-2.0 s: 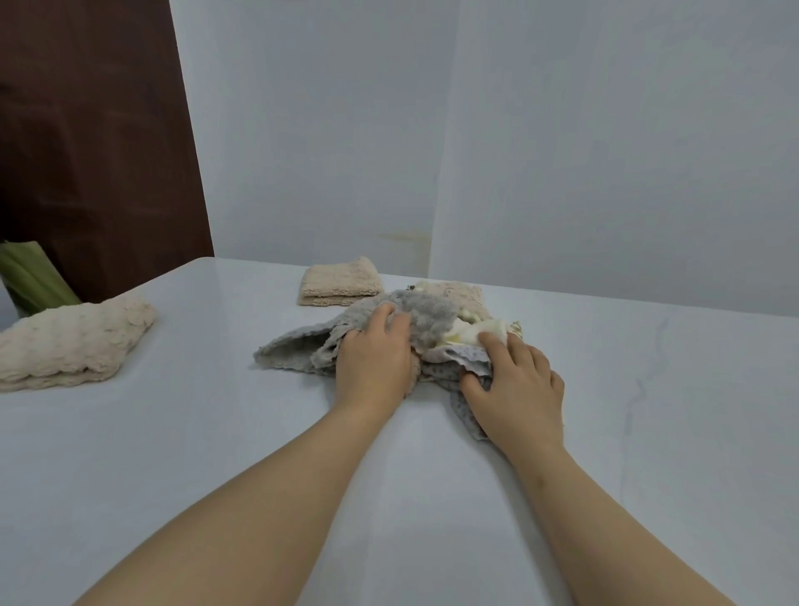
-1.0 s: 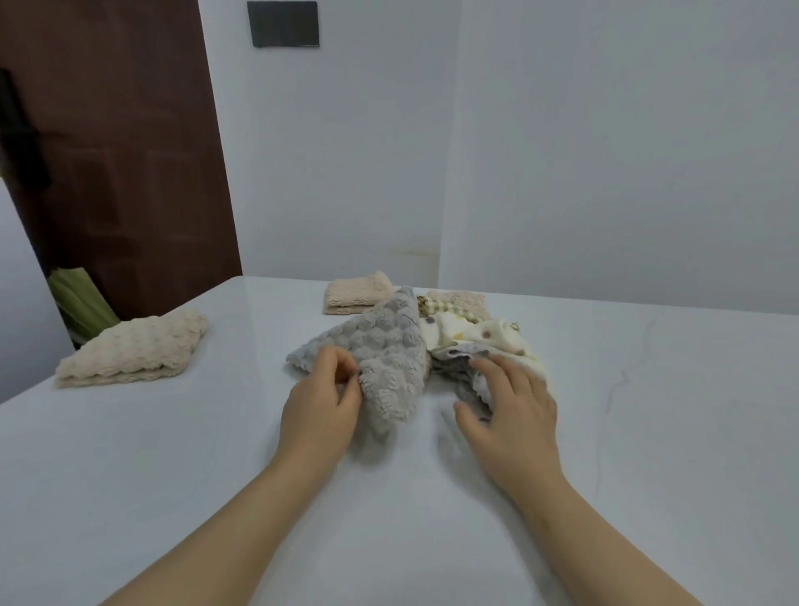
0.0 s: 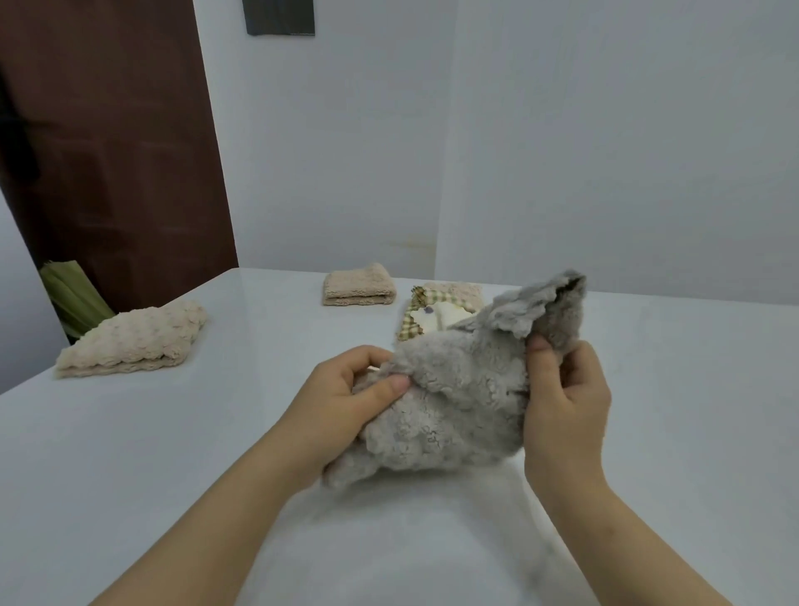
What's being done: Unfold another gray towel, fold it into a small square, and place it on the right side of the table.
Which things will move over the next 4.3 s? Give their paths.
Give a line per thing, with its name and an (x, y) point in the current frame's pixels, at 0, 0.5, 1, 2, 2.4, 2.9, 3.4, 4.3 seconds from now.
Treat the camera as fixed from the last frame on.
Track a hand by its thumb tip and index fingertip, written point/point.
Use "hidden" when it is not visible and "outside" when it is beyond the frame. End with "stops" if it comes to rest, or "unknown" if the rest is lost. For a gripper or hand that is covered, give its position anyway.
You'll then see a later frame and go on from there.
gray textured towel: (459, 391) (408, 432) (417, 433) (437, 456) (393, 487) (397, 486) (400, 477) (409, 509)
left hand: (408, 376)/(408, 373) (391, 413)/(409, 390) (380, 444)/(404, 397) (409, 437)/(410, 411) (366, 391)/(357, 391) (364, 397)/(336, 405) (390, 417)/(378, 380) (412, 442)/(417, 409)
right hand: (531, 330)/(536, 366) (418, 400)/(421, 356) (442, 399)/(439, 417) (485, 399)/(505, 355) (495, 381)/(484, 351) (487, 394)/(479, 364) (487, 405)/(497, 358) (492, 509)/(506, 530)

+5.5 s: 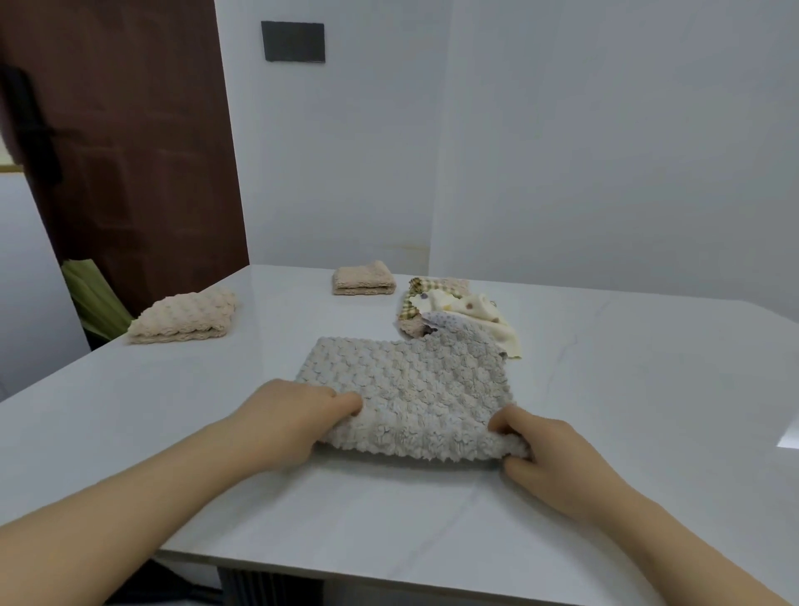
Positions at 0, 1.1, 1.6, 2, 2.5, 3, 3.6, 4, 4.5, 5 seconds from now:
gray textured towel: (412, 397) (418, 415) (420, 407) (418, 412) (417, 408) (416, 411) (433, 335) (442, 369) (442, 402) (441, 398)
left hand: (320, 415)/(359, 398) (324, 353)/(329, 368) (341, 343)/(341, 356) (348, 366)/(343, 364) (334, 361)/(329, 352) (346, 342)/(339, 350) (327, 290)/(320, 294) (333, 304)/(334, 291) (372, 374)/(366, 360) (365, 361)/(360, 339)
right hand: (505, 452)/(484, 438) (516, 368)/(516, 390) (506, 363)/(522, 380) (486, 375)/(505, 383) (492, 372)/(507, 367) (488, 371)/(489, 371) (544, 311)/(549, 305) (537, 313)/(540, 319) (523, 361)/(529, 350) (509, 373)/(511, 351)

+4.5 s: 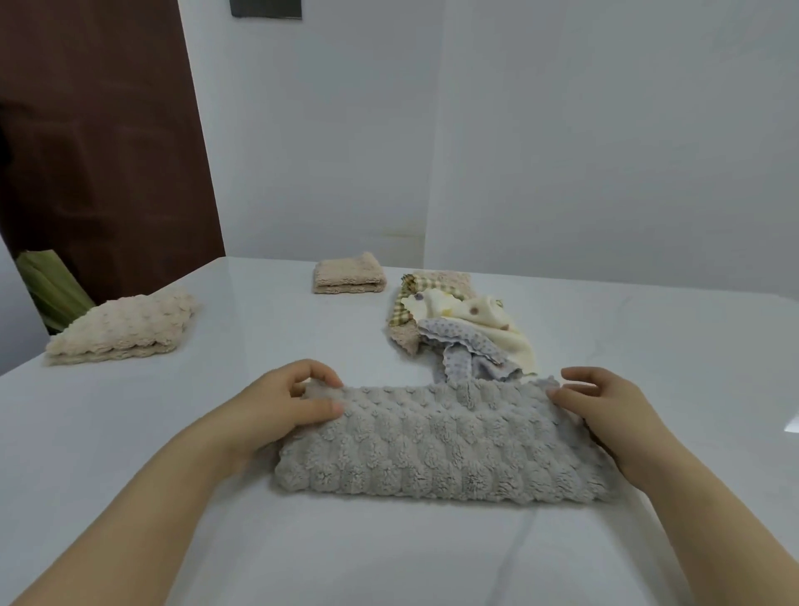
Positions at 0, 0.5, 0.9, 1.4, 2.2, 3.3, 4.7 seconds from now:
gray textured towel: (443, 444) (442, 441) (446, 451) (457, 451) (472, 443) (380, 447) (384, 451)
left hand: (352, 412)/(344, 391) (341, 395)/(336, 364) (355, 419)/(352, 374) (406, 418)/(396, 349) (453, 461)/(450, 401) (360, 412)/(366, 389) (371, 429)/(314, 365)
right hand: (545, 386)/(551, 371) (529, 405)/(530, 374) (529, 423)/(517, 375) (533, 427)/(532, 373) (566, 387)/(549, 339) (417, 378)/(411, 369) (412, 424)/(438, 408)

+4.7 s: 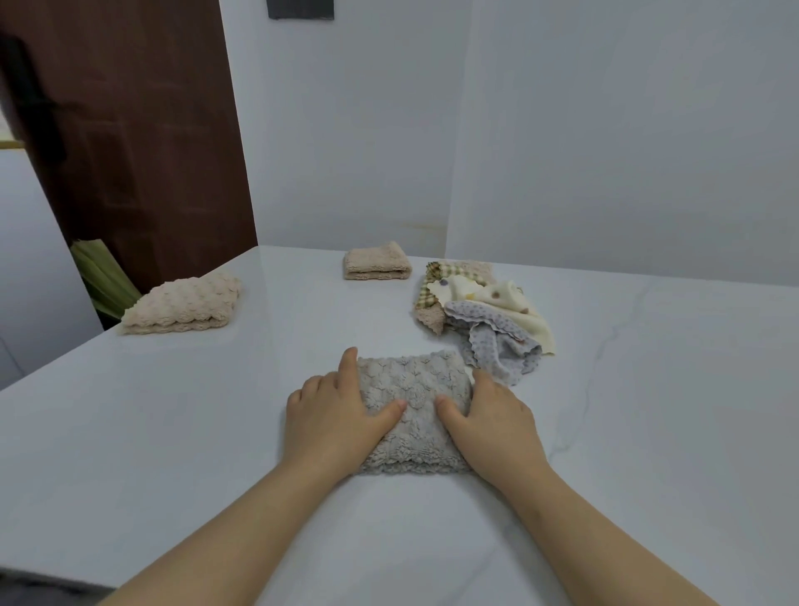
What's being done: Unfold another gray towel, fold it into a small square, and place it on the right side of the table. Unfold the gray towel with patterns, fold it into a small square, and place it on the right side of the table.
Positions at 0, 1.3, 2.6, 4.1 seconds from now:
gray textured towel: (415, 412) (414, 362) (555, 266) (561, 273)
left hand: (403, 391)/(353, 337) (374, 344)/(381, 331) (530, 251)/(539, 246) (518, 256)/(519, 256)
right hand: (439, 389)/(462, 378) (448, 359)/(441, 314) (594, 260)/(595, 252) (571, 272)/(559, 266)

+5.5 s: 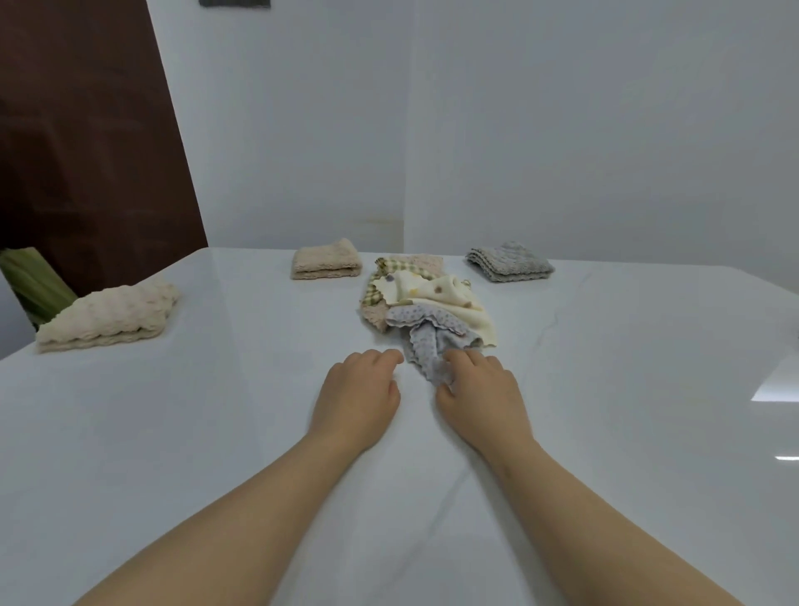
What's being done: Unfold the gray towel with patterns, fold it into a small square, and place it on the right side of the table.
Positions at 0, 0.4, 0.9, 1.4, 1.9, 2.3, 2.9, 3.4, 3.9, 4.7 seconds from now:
gray dotted towel: (433, 335) (432, 333) (394, 358) (406, 365) (389, 379) (386, 411) (359, 377) (376, 368) (398, 396) (397, 398)
left hand: (391, 367)/(401, 344) (413, 341)/(414, 339) (345, 349)/(349, 365) (403, 368)/(392, 376) (369, 319)/(374, 328) (382, 328)/(389, 333) (326, 326)/(338, 324) (297, 334)/(295, 351) (328, 336)/(320, 324) (373, 383)/(369, 364)
right hand: (449, 373)/(446, 352) (442, 352)/(442, 361) (402, 376)/(429, 389) (428, 369)/(415, 366) (394, 358)/(406, 324) (412, 360)/(402, 336) (439, 351)/(437, 345) (455, 309)/(460, 293) (468, 339)/(481, 327) (419, 394)/(409, 379)

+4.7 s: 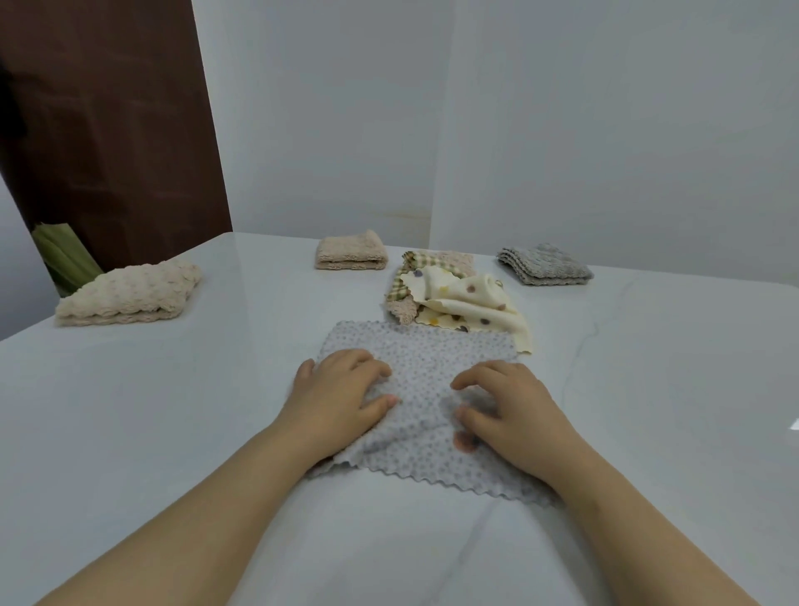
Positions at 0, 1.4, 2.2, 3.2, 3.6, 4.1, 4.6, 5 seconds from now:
gray dotted towel: (424, 402) (423, 372) (433, 396) (434, 421) (434, 429) (435, 432) (428, 411) (434, 366)
left hand: (400, 385)/(395, 364) (381, 392)/(392, 370) (354, 363)/(353, 369) (332, 356)/(341, 360) (342, 369)/(345, 369) (349, 382)/(351, 369) (341, 332)/(336, 351) (318, 312)/(311, 312)
right hand: (450, 401)/(440, 383) (455, 408)/(445, 397) (508, 388)/(510, 392) (518, 380)/(522, 384) (516, 394)/(526, 397) (522, 400)/(523, 394) (516, 369)/(525, 382) (543, 334)/(560, 329)

